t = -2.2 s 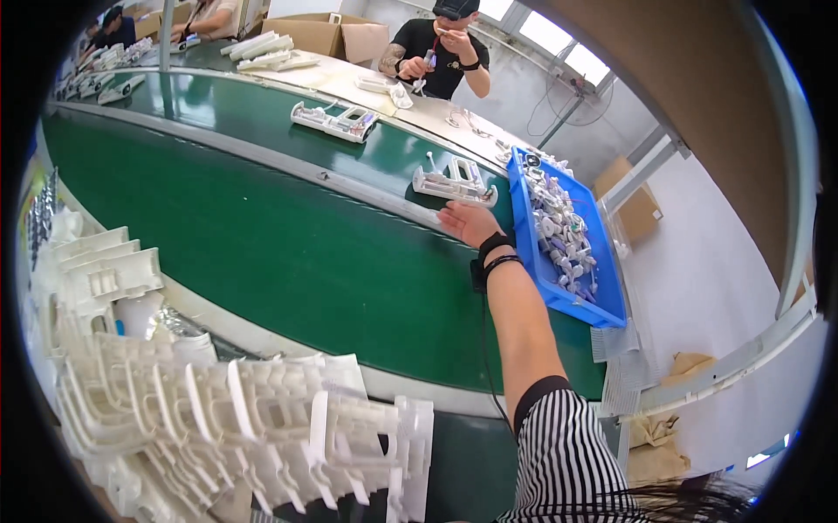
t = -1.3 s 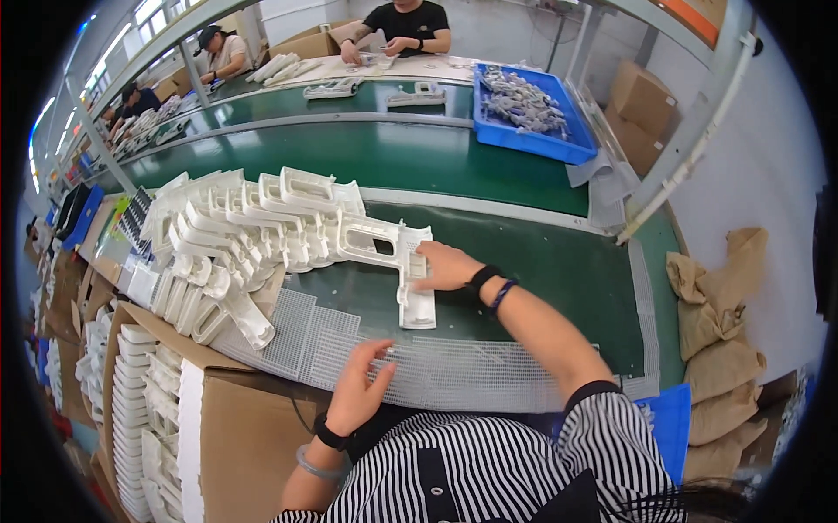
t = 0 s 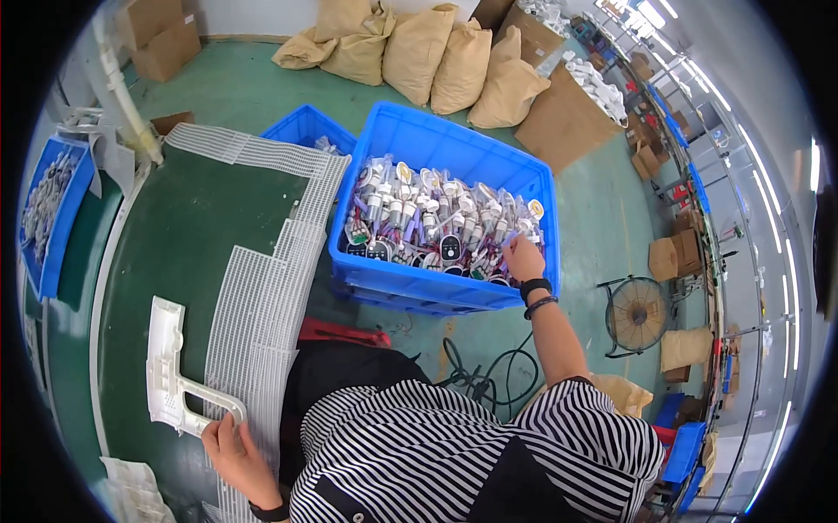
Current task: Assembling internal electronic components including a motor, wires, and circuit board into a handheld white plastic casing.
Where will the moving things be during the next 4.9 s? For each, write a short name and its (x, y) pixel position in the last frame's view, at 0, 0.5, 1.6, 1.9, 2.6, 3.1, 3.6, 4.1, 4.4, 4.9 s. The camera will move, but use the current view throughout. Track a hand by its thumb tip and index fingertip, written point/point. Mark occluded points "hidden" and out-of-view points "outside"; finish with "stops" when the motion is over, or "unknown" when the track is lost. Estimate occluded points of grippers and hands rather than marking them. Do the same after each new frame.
wired motor and circuit board assembly: hidden hidden (430, 219) (433, 223) (484, 150) (472, 91) (452, 34) (370, 115) (364, 97) outside
left hand: (240, 429)/(226, 417) (242, 434)/(225, 420) (256, 447)/(230, 423) (255, 447)/(228, 423) (259, 447)/(231, 423) (264, 447)/(232, 424) (267, 448)/(234, 423) (264, 450)/(234, 423) (262, 445)/(234, 422) (264, 436)/(242, 420)
right hand: (503, 249)/(513, 250) (522, 222)/(525, 216) (503, 213)/(507, 202) (436, 231)/(442, 205) (494, 129)/(489, 134) (531, 46)/(511, 47) outside (390, 75)/(392, 77) (376, 60)/(375, 70) outside

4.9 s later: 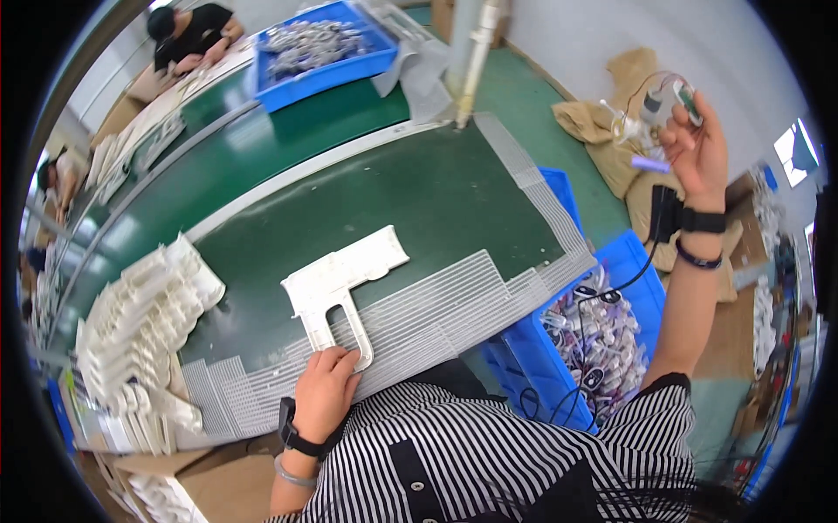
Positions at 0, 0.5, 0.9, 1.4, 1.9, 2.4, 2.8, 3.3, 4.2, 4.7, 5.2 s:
white plastic casing half: (334, 285) (299, 317) (288, 321) stops
wired motor and circuit board assembly: (652, 111) (362, 210) (304, 226) (308, 235) (279, 226) (294, 207) (314, 218) (321, 218) (381, 200) (393, 303) (332, 293)
left hand: (358, 381)/(357, 357) (321, 388)/(315, 373) (254, 326)/(252, 309) (287, 243)/(294, 245) (255, 211)/(252, 199) (256, 170)/(260, 168) (278, 187)/(278, 187) (280, 184)/(278, 184) (303, 236)/(299, 208) (297, 338)/(299, 318) (269, 339)/(266, 328)
right hand: (696, 98)/(679, 92) (370, 192)/(354, 192) (293, 243)/(283, 242) (307, 271)/(296, 255) (309, 265)/(307, 260) (320, 222)/(316, 187) (326, 239)/(325, 217) (351, 220)/(354, 197) (362, 231)/(367, 175) (387, 322)/(363, 281) (324, 284)/(323, 281)

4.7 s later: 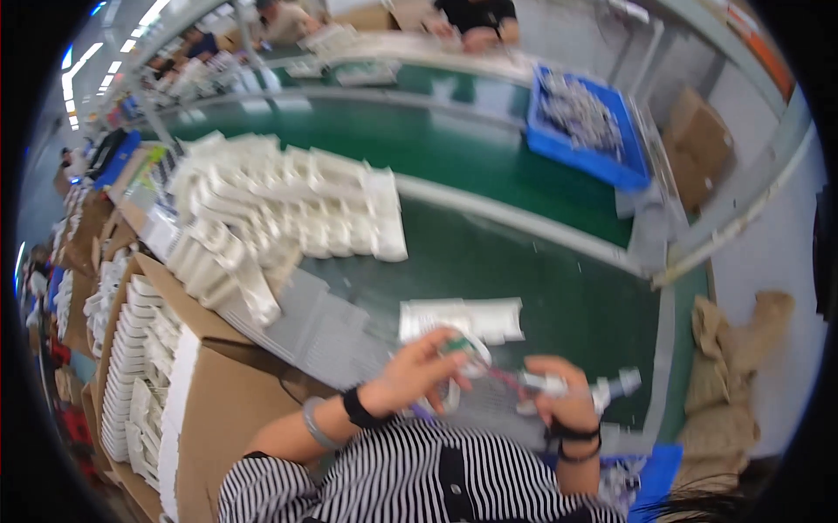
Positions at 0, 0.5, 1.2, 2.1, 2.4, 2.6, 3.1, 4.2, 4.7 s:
white plastic casing half: (456, 320) (456, 320) (456, 320) (456, 320) (456, 320) (456, 320) (437, 347) (433, 348) (430, 349)
wired motor and circuit board assembly: (530, 379) (487, 329) (473, 342) (546, 338) (491, 335) (440, 309) (461, 343) (443, 338) (442, 338)
left hand: (463, 355)/(469, 338) (425, 330)/(425, 318) (439, 301)/(439, 288) (503, 339)/(499, 324) (439, 350)/(436, 342) (387, 319)/(385, 315) (412, 346)/(407, 331) (397, 333)/(386, 321) (392, 332)/(380, 324)
right hand: (530, 395)/(534, 352) (503, 329)/(496, 322) (516, 370)/(493, 356) (550, 348)/(555, 323) (516, 341)/(518, 320) (459, 327)/(465, 304) (482, 365)/(495, 344) (457, 350)/(468, 341) (452, 355)/(465, 344)

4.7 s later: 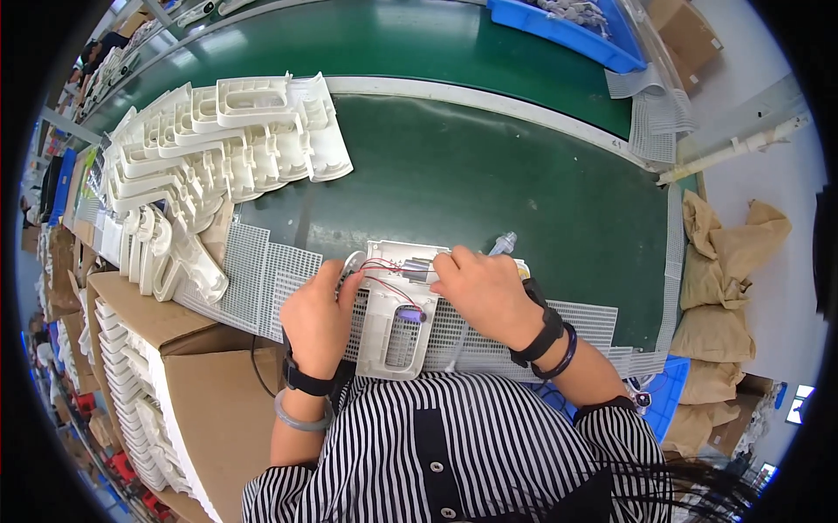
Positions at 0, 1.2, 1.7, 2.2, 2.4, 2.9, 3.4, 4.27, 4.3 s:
white plastic casing half: (406, 288) (403, 286) (408, 280) (411, 282) (404, 286) (401, 295) (403, 296) (434, 285) (435, 285)
wired motor and circuit board assembly: (418, 271) (414, 271) (419, 268) (423, 267) (419, 270) (402, 264) (397, 265) (479, 284) (480, 284)
left hand: (356, 275)/(339, 268) (371, 273)/(355, 239) (421, 330)/(414, 307) (380, 307)/(369, 292) (380, 318)/(372, 301) (381, 329)/(378, 303) (372, 337)/(386, 298) (466, 280)/(482, 264) (467, 282)/(481, 266)
right hand: (435, 288)/(448, 273) (434, 291)/(446, 273) (438, 287)/(448, 265) (442, 289)/(448, 264) (441, 289)/(437, 260) (399, 283)/(401, 281) (393, 279)/(399, 279) (498, 311)/(527, 274) (498, 308)/(527, 271)

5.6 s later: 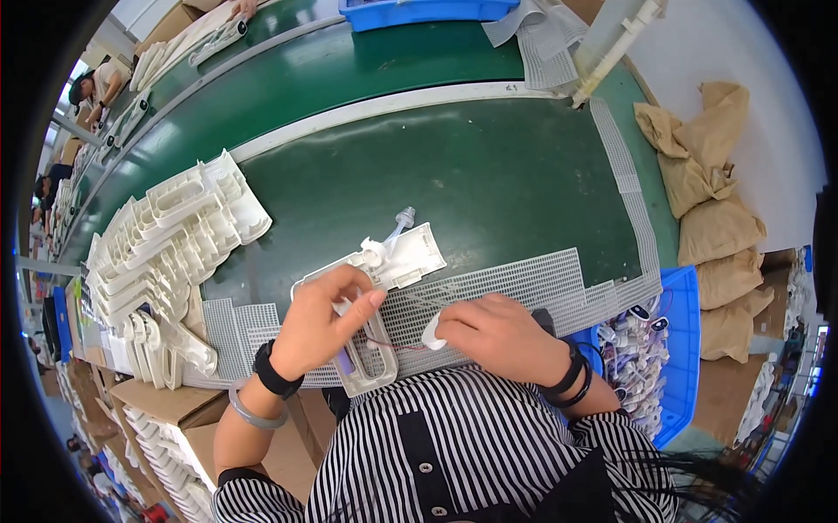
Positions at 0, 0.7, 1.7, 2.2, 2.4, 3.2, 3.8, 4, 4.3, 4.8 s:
wired motor and circuit board assembly: (367, 268) (370, 271) (413, 253) (370, 274) (365, 276) (353, 282) stops
left hand: (371, 300)/(369, 288) (359, 251)/(341, 221) (409, 255)/(415, 231) (421, 258)/(416, 246) (422, 256)/(416, 249) (424, 264)/(423, 256) (427, 272)/(431, 257) (429, 273)/(433, 257) (431, 274)/(436, 259) (432, 274)/(432, 265)
right hand: (455, 344)/(445, 334) (446, 325)/(456, 287) (452, 279)/(446, 223) (450, 276)/(432, 220) (452, 274)/(436, 220) (457, 283)/(444, 232) (453, 294)/(452, 242) stops

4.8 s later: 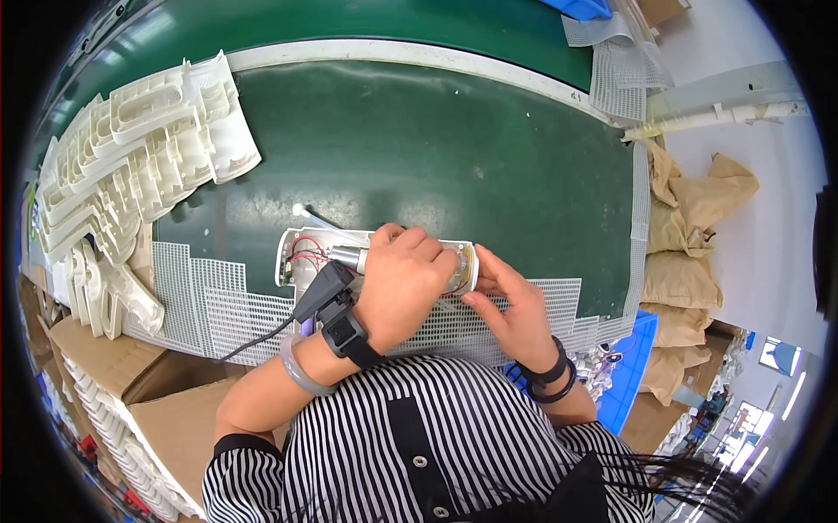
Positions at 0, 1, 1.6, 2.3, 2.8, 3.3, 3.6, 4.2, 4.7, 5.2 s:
wired motor and circuit board assembly: (347, 256) (371, 253) (355, 259) (352, 258) (351, 257) (386, 255) (340, 255) stops
left hand: (442, 271)/(446, 262) (364, 295)/(382, 274) (337, 301)/(348, 282) (343, 313)/(345, 277) (330, 309)/(344, 279) (385, 258)/(414, 232) (410, 295)/(435, 272) (429, 301)/(466, 259) (415, 304)/(424, 281) (414, 297)/(425, 278)
right hand: (462, 298)/(478, 245) (446, 296)/(446, 275) (440, 275)/(443, 268) (438, 298)/(434, 282) (431, 299)/(431, 277) (428, 298)/(429, 277) (425, 299)/(428, 281) (432, 288)/(431, 251) (428, 296)/(428, 277) (429, 296)/(429, 276)

